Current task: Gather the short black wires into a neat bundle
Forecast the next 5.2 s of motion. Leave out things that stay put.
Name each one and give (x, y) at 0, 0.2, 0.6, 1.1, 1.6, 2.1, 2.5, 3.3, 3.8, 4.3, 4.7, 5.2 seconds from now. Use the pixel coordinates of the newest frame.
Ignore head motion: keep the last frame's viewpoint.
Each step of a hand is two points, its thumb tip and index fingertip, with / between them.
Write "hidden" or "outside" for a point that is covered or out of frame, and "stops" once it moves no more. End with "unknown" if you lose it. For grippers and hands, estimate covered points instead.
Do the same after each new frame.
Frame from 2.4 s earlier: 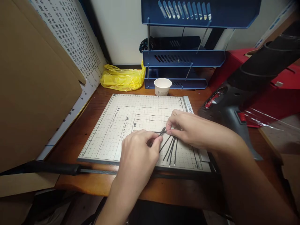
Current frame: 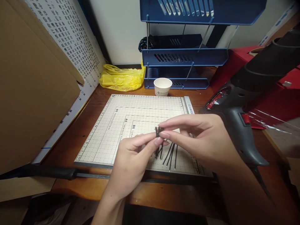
bundle of short black wires: (159, 140) (159, 139) (157, 134) (159, 135) (159, 134) (158, 134) (160, 135) (159, 135) (159, 140) (158, 148) (159, 147) (161, 148)
left hand: (162, 138)/(169, 140) (162, 138)/(167, 150) (162, 137)/(168, 132) (163, 138)/(167, 129) (163, 139)/(165, 131) (163, 140)/(164, 126) (163, 139)/(168, 130) (163, 140)/(168, 130) (165, 141)/(168, 131) (166, 146)/(169, 145) (169, 145)/(171, 143) (170, 145)/(173, 144)
right hand: (161, 133)/(157, 125) (159, 136)/(154, 128) (165, 132)/(156, 128) (165, 131)/(159, 126) (165, 134)/(160, 131) (164, 132)/(159, 131) (164, 133)/(158, 129) (164, 133)/(156, 128) (162, 132)/(155, 125) (163, 131)/(155, 129) (158, 129)/(158, 131) (156, 131)/(155, 127)

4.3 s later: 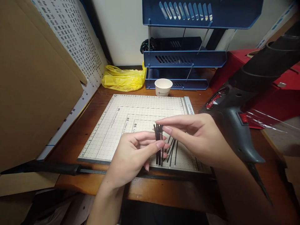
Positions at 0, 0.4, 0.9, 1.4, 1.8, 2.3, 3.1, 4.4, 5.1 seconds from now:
bundle of short black wires: (159, 144) (160, 144) (161, 145) (162, 144) (160, 141) (166, 146) (166, 149) (162, 156) (162, 156)
short black wire: (170, 136) (170, 136) (170, 136) (170, 136) (170, 136) (170, 136) (168, 133) (167, 141) (166, 138)
left hand: (167, 142)/(169, 142) (169, 141)/(171, 140) (170, 141)/(173, 141) (171, 142)/(174, 136) (168, 138)/(170, 137) (173, 143)/(173, 144) (173, 144)/(174, 148) (169, 153)/(170, 153) (169, 153)/(169, 155)
right hand: (163, 129)/(156, 126) (159, 126)/(159, 128) (157, 128)/(156, 124) (159, 127)/(161, 115) (169, 116)/(170, 114) (177, 130)/(172, 130) (172, 132)/(167, 125) (166, 134)/(169, 132) (174, 127)/(171, 134)

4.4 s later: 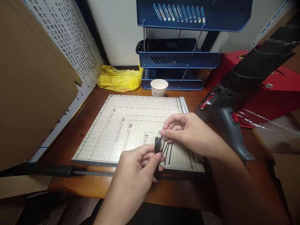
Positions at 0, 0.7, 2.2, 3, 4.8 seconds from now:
bundle of short black wires: (157, 156) (157, 156) (145, 136) (155, 142) (156, 144)
short black wire: (161, 141) (161, 139) (166, 143) (160, 147) hidden
left hand: (164, 153)/(164, 153) (163, 153)/(163, 155) (153, 133)/(151, 131) (162, 138)/(162, 134) (162, 140)/(162, 139)
right hand: (160, 134)/(163, 132) (169, 127)/(166, 134) (167, 130)/(168, 130) (157, 132)/(157, 123) unknown

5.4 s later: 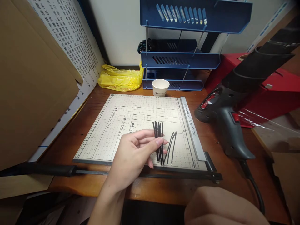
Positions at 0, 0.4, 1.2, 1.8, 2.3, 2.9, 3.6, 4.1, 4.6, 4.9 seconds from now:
bundle of short black wires: (159, 142) (158, 143) (162, 143) (156, 136) (154, 136) (161, 144) stops
left hand: (166, 138)/(165, 139) (166, 139)/(165, 141) (170, 140)/(170, 135) (163, 133)/(162, 132) (162, 133)/(161, 131) (169, 141)/(170, 138) (169, 141)/(171, 139) (169, 139)/(168, 144) (168, 139)/(169, 140) (168, 140)/(168, 140)

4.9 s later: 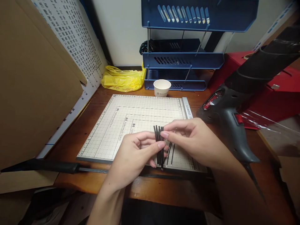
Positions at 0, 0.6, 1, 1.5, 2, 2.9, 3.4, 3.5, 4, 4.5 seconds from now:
bundle of short black wires: (159, 146) (158, 143) (158, 143) (156, 141) (157, 138) (159, 143) stops
small bunch of black wires: (171, 152) (171, 152) (174, 136) (175, 136) (165, 142) (163, 146) (164, 147) (164, 146) hidden hidden
left hand: (167, 141)/(167, 141) (166, 138)/(164, 140) (166, 138)/(165, 139) (164, 136)/(163, 137) (163, 134)/(163, 132) (164, 139)/(164, 138) stops
right hand: (161, 132)/(158, 134) (172, 132)/(182, 141) (177, 136)/(174, 135) (168, 128)/(169, 130) (156, 131)/(158, 129) (159, 130)/(157, 135) (158, 135)/(158, 135) (158, 134)/(159, 134) (158, 130)/(160, 137) (157, 133)/(159, 137)

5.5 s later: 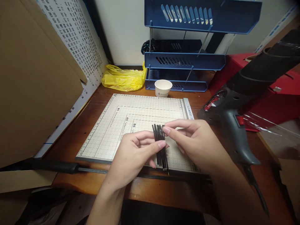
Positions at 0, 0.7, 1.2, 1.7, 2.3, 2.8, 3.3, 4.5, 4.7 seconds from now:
right hand: (162, 131)/(161, 134) (162, 130)/(165, 139) (162, 131)/(167, 142) (164, 132)/(169, 142) (162, 139)/(163, 136) (163, 141)/(165, 138) (162, 137)/(160, 135) (161, 138)/(162, 136) (162, 136)/(164, 135)

